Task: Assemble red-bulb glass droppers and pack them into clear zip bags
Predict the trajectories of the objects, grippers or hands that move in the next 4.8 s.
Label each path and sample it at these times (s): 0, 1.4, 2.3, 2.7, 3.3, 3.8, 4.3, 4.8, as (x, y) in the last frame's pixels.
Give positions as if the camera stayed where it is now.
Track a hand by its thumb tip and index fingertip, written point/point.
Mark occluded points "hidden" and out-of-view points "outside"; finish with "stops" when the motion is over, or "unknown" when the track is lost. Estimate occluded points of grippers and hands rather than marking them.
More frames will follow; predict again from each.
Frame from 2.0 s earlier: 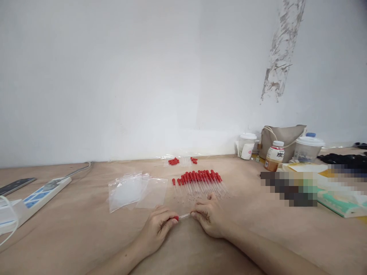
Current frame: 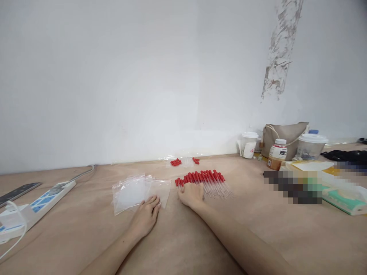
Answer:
clear zip bag: (157, 194) (187, 228) (187, 225) (187, 226) (188, 226) (191, 226) (195, 225) (195, 226)
red-bulb glass dropper: hidden hidden hidden (197, 184) (221, 198) (209, 214) (199, 219) (191, 226)
left hand: (160, 205)/(161, 198) (172, 244)/(179, 221) (167, 235)/(175, 222) (166, 243)/(174, 225) (167, 241)/(173, 220) (169, 243)/(175, 216) (173, 239)/(179, 218) (173, 236)/(180, 218)
right hand: (180, 188)/(185, 194) (212, 252)/(202, 241) (193, 180)/(193, 172) (191, 181)/(193, 173) (220, 192)/(227, 183) (213, 216)/(220, 207) (210, 219)/(210, 215) (214, 209)/(213, 209)

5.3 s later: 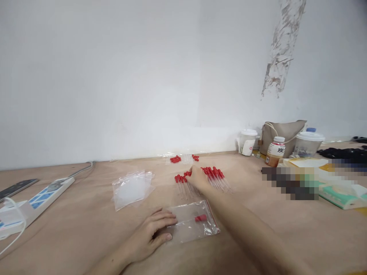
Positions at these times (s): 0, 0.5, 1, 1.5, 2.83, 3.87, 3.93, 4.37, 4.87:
red-bulb glass dropper: hidden (192, 179) (223, 196) (202, 214) (195, 217) stops
red-bulb glass dropper: hidden hidden hidden hidden (221, 173) (228, 202) (227, 202) (210, 209) (194, 212)
left hand: (172, 236)/(180, 222) (172, 236)/(179, 223) (172, 234)/(179, 222) (170, 233)/(176, 212) (172, 229)/(181, 218) (174, 228)/(182, 217) (173, 228)/(182, 215) (173, 228)/(181, 211) (175, 229)/(182, 211)
right hand: (189, 177)/(191, 173) (190, 176)/(190, 170) (225, 188)/(230, 184) (215, 211)/(213, 206) (216, 167)/(216, 168) (231, 198)/(235, 197) (231, 198)/(236, 197) (220, 208)/(219, 206) (209, 206)/(207, 213)

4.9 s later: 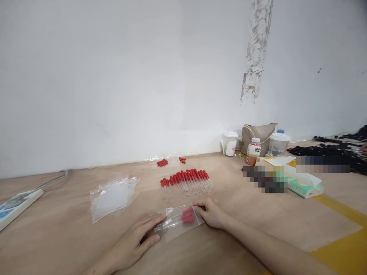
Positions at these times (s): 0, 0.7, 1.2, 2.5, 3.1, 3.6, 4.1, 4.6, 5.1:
clear zip bag: (179, 222) (182, 223) (182, 224) (191, 223) stops
red-bulb glass dropper: (178, 215) (187, 217) stops
red-bulb glass dropper: hidden hidden (210, 181) (217, 198) (201, 211) (192, 213) (186, 212) stops
left hand: (158, 236)/(166, 217) (157, 239)/(167, 227) (158, 238)/(169, 227) (168, 235)/(178, 222) (167, 235)/(177, 218) (167, 234)/(176, 217) (167, 233)/(177, 220) (168, 235)/(177, 220) (169, 235)/(179, 218)
right hand: (193, 209)/(192, 215) (210, 178)/(213, 175) (206, 178)/(207, 175) (217, 197)/(225, 191) (211, 208)/(213, 203) (205, 208)/(206, 207) (213, 184)/(213, 183) unknown

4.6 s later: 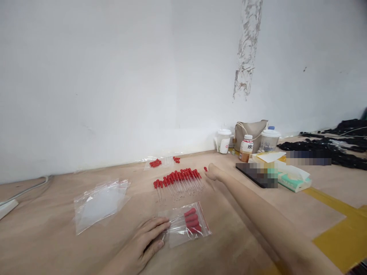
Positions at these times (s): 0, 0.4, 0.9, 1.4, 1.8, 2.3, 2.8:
red-bulb glass dropper: hidden (214, 196) (194, 209) (181, 213) stops

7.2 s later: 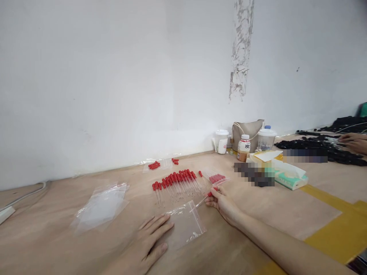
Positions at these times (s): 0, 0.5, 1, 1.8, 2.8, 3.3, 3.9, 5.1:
red-bulb glass dropper: (204, 199) (192, 219) (181, 228) stops
red-bulb glass dropper: (204, 181) (204, 181) (204, 181) (204, 181) (210, 195) (196, 205) (182, 224) (182, 227)
left hand: (165, 245)/(174, 223) (165, 246)/(174, 224) (166, 241)/(174, 222) (162, 239)/(170, 227) (163, 241)/(172, 229) stops
right hand: (209, 187)/(213, 190) (201, 218)/(202, 213) (196, 220)/(193, 225) (206, 194)/(206, 194) (211, 189)/(212, 180) (203, 196)/(206, 193) (196, 219)/(196, 215) (203, 176)/(203, 168)

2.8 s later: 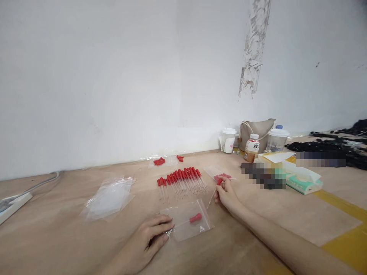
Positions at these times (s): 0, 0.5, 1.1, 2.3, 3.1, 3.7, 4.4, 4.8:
red-bulb glass dropper: (214, 193) (200, 203) (186, 221) stops
red-bulb glass dropper: hidden hidden hidden (208, 177) (207, 205) (193, 213) (184, 219) (184, 219)
left hand: (167, 235)/(176, 224) (166, 236)/(175, 224) (166, 236)/(175, 221) (167, 236)/(177, 223) (168, 237)/(176, 220) (166, 237)/(175, 216) (167, 236)/(173, 227) (168, 237)/(174, 222)
right hand: (216, 187)/(217, 178) (208, 194)/(210, 192) (200, 216)/(200, 213) (208, 174)/(208, 166) (209, 199)/(214, 195) (203, 210)/(203, 205) (202, 177)/(203, 177) (205, 169)/(204, 167)

